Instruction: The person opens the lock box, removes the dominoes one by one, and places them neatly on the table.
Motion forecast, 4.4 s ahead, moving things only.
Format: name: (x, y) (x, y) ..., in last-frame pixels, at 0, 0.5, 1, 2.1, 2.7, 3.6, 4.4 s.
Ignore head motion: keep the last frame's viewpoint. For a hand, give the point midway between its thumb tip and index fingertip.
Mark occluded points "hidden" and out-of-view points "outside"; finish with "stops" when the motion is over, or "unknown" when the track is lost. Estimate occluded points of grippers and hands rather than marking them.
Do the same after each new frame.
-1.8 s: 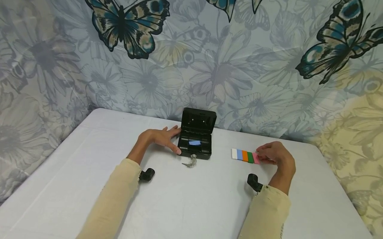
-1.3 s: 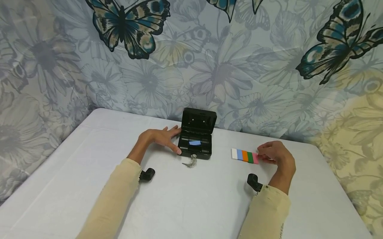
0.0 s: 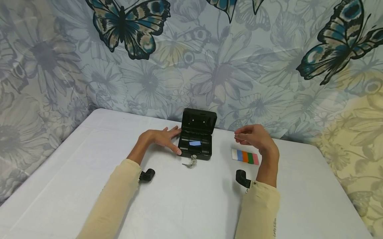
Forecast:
right hand: (241, 134) (233, 133) (224, 133) (205, 136) (201, 136) (199, 136) (197, 141)

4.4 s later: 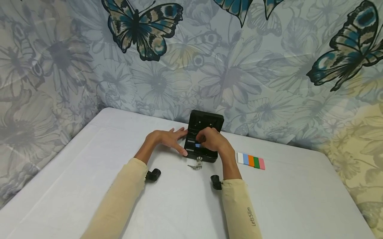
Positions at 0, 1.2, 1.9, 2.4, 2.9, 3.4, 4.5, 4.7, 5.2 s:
light blue domino: (199, 145) (199, 146) (199, 146) (199, 143) (203, 141) (206, 140) (209, 138) (211, 138) (213, 138)
right hand: (204, 143) (204, 144) (204, 146) (204, 141) (207, 139) (211, 138) (214, 137) (216, 136) (219, 135)

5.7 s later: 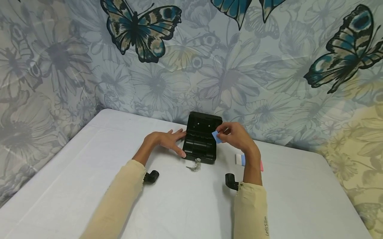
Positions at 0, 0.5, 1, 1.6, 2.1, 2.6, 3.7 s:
light blue domino: (217, 137) (219, 137) (224, 137) (233, 137) (241, 141) (249, 145) (264, 162)
right hand: (223, 134) (226, 134) (230, 134) (238, 135) (247, 138) (255, 143) (273, 160)

